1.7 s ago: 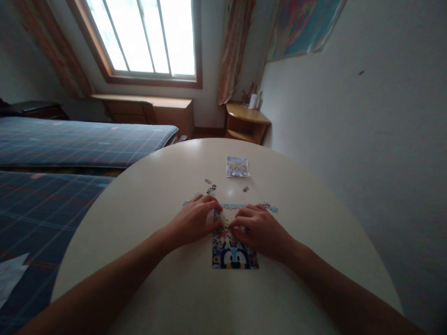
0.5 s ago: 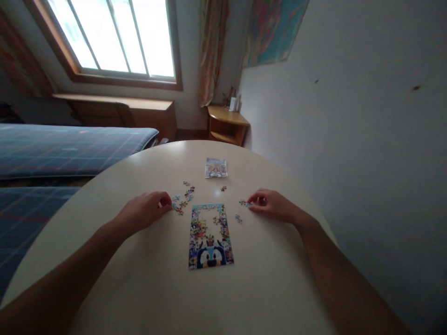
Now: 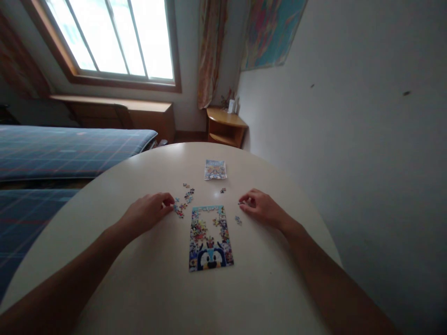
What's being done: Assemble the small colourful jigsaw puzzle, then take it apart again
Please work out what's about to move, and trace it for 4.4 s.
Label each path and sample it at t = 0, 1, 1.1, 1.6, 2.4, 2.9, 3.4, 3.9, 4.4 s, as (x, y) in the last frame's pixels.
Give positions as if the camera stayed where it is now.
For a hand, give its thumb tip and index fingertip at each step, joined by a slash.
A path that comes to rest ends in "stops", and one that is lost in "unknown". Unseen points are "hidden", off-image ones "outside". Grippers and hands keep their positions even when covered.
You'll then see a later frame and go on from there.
multicoloured jigsaw piece: (241, 204) (240, 206) (239, 206) (226, 209) (217, 213) (213, 219) (214, 221) (216, 225) (216, 225)
left hand: (171, 207)/(172, 207) (195, 216)/(195, 212) (195, 215)/(197, 211) (204, 220)/(208, 213) (212, 216)/(213, 209) (199, 210)/(205, 206) (198, 218)/(204, 214) (199, 223)/(206, 220) (205, 240)/(219, 232)
right hand: (242, 206)/(240, 204) (243, 207)/(243, 205) (242, 208)/(243, 206) (231, 207)/(230, 208) (220, 213)/(219, 212) (217, 219)/(215, 219) (218, 220)/(213, 220) (223, 226)/(219, 227) (222, 227)/(221, 227)

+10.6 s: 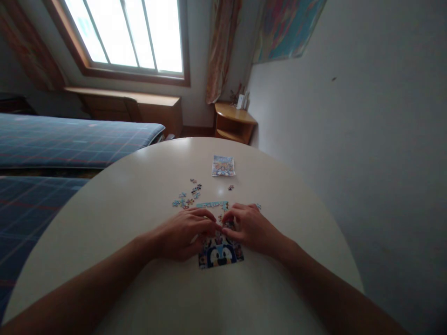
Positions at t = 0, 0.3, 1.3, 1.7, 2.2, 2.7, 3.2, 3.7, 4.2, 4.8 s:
left hand: (201, 240)/(215, 241) (201, 231)/(212, 233) (211, 234)/(219, 228) (209, 233)/(215, 227) (207, 233)/(213, 227) (207, 234)/(214, 227) (208, 234)/(215, 225) (210, 246)/(230, 238) (212, 254)/(231, 238) (210, 238)/(216, 235)
right hand: (223, 230)/(224, 225) (225, 230)/(225, 223) (224, 230)/(225, 225) (223, 230)/(226, 225) (223, 231)/(224, 226) (229, 223)/(228, 224) (228, 227)/(226, 228) (233, 227)/(230, 227) (232, 228)/(230, 228) (236, 226)/(234, 225)

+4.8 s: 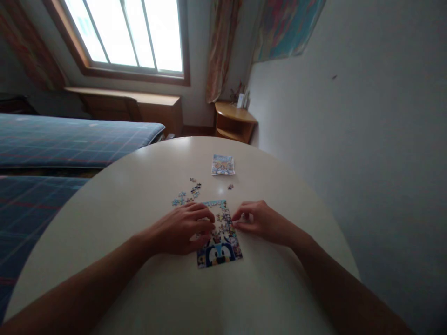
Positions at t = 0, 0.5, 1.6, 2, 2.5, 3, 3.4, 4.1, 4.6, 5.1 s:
light blue jigsaw piece: hidden hidden (257, 206) (249, 200) hidden hidden hidden hidden hidden hidden
dark pink and black jigsaw piece: (230, 186) (230, 186) (230, 186) (230, 186) (230, 188) (234, 191) (238, 201) (239, 202) hidden hidden
left hand: (209, 237)/(216, 234) (207, 234)/(212, 231) (205, 241)/(217, 220) (207, 236)/(217, 218) (203, 226)/(211, 214) (178, 185)/(180, 182) (187, 191)/(190, 185) (194, 180)/(192, 180) stops
right hand: (235, 225)/(233, 224) (226, 233)/(225, 225) (261, 209)/(260, 205) (251, 201)/(250, 199) (231, 192)/(234, 186) (239, 193)/(232, 193) (241, 203)/(240, 200) (241, 204)/(242, 203) (236, 208)/(236, 206) (235, 210)/(235, 208)

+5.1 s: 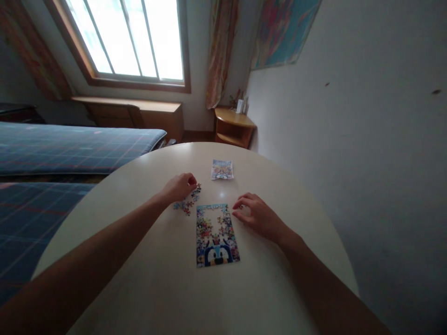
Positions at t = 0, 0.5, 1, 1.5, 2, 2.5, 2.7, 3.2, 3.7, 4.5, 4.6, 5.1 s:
orange and brown jigsaw piece: (196, 184) (217, 201) (223, 217) (222, 217) (222, 217) (219, 214) (221, 215) (218, 221) (221, 223) stops
left hand: (195, 186)/(195, 185) (212, 200)/(213, 200) (219, 216)/(222, 216) (218, 222)/(222, 215) (219, 221)/(222, 217) (219, 214)/(217, 218) (218, 214)/(218, 218) (210, 219)/(215, 215) (217, 227)/(217, 222) (217, 232)/(220, 231) (215, 235)/(221, 230) (209, 228)/(213, 229)
right hand: (234, 213)/(234, 211) (232, 214)/(230, 209) (226, 220)/(226, 218) (226, 218)/(223, 217) (222, 218)/(222, 218) (220, 219)/(220, 214) (222, 220)/(219, 215) (223, 229)/(218, 222) (226, 228)/(226, 226) (229, 228)/(228, 228) stops

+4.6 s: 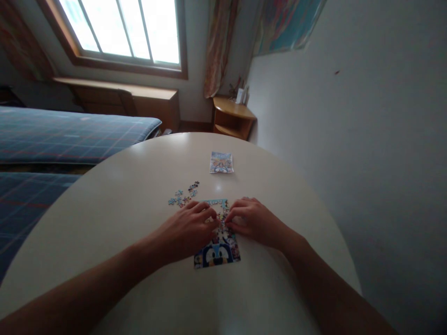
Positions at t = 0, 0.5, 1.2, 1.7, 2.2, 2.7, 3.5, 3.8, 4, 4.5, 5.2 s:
dark pink and black jigsaw piece: hidden hidden (239, 201) (239, 201) (239, 201) (237, 203) (237, 209) (236, 210) (234, 212) (214, 226) (204, 235)
left hand: (214, 232)/(220, 227) (207, 225)/(212, 226) (206, 228)/(213, 224) (197, 201)/(203, 199) (178, 189)/(177, 189) (185, 191)/(183, 191) (202, 236)/(212, 213) (202, 236)/(212, 213) (202, 236)/(212, 214) (200, 236)/(210, 217) (199, 239)/(209, 216)
right hand: (229, 225)/(227, 225) (230, 224)/(229, 225) (244, 215)/(241, 211) (246, 218)/(243, 214) (249, 201)/(246, 198) (241, 205)/(240, 202) (241, 211)/(240, 207) (240, 211)/(238, 209) (239, 212)/(236, 212) (219, 229)/(216, 228) (209, 239)/(205, 236)

